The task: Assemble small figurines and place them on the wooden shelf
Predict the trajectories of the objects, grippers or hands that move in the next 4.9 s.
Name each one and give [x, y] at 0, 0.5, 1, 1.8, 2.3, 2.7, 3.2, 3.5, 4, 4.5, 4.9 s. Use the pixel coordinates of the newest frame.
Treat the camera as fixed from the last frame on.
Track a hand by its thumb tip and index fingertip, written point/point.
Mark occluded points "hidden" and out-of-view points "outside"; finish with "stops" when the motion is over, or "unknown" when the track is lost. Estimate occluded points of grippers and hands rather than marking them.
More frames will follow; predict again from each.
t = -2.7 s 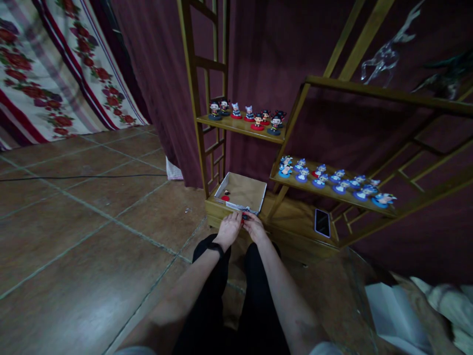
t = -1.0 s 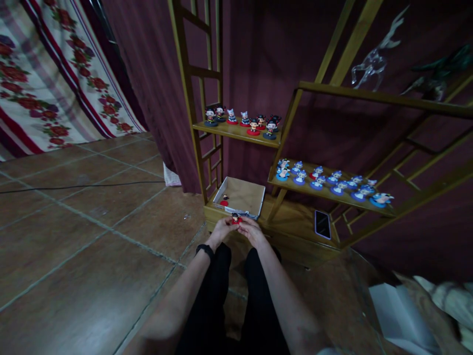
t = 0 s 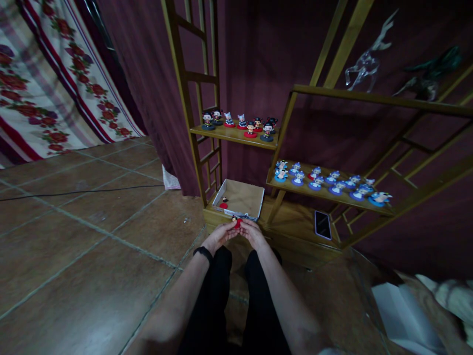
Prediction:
left hand: [236, 222]/[239, 225] [238, 224]/[239, 226] [240, 226]/[240, 223] [242, 230]/[238, 227] [242, 232]/[237, 226] [241, 231]/[237, 225] [241, 231]/[237, 224] [239, 230]/[237, 221] stops

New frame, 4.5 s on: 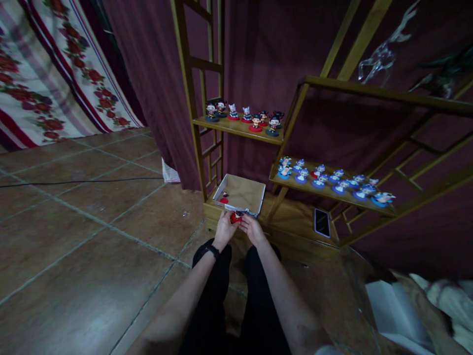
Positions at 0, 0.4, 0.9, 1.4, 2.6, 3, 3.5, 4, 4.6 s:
right hand: [244, 216]/[241, 215] [243, 218]/[242, 215] [243, 218]/[241, 215] [244, 218]/[242, 216] [240, 225]/[241, 218] stops

